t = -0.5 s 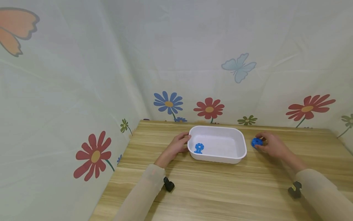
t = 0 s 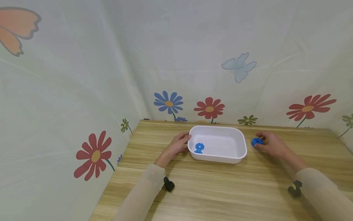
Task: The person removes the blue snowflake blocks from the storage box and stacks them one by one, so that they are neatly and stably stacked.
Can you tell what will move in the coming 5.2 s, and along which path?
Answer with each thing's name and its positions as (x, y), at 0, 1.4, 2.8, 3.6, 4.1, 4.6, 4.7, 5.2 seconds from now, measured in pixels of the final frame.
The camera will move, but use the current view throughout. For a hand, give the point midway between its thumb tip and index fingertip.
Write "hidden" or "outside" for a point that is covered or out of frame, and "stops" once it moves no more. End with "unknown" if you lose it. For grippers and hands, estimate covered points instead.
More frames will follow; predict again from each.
blue snowflake block: (200, 147) (200, 147) (202, 146) (231, 131) (254, 130) (258, 139) stops
right hand: (249, 139) (196, 144) (196, 145) (226, 132) (248, 131) (252, 139) stops

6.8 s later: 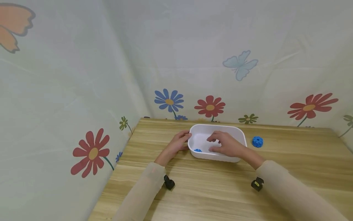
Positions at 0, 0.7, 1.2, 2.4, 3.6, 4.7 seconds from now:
blue snowflake block: (198, 150) (198, 150) (198, 150) (202, 146) (218, 137) (258, 136)
right hand: (204, 144) (195, 149) (195, 149) (197, 144) (213, 137) (252, 137)

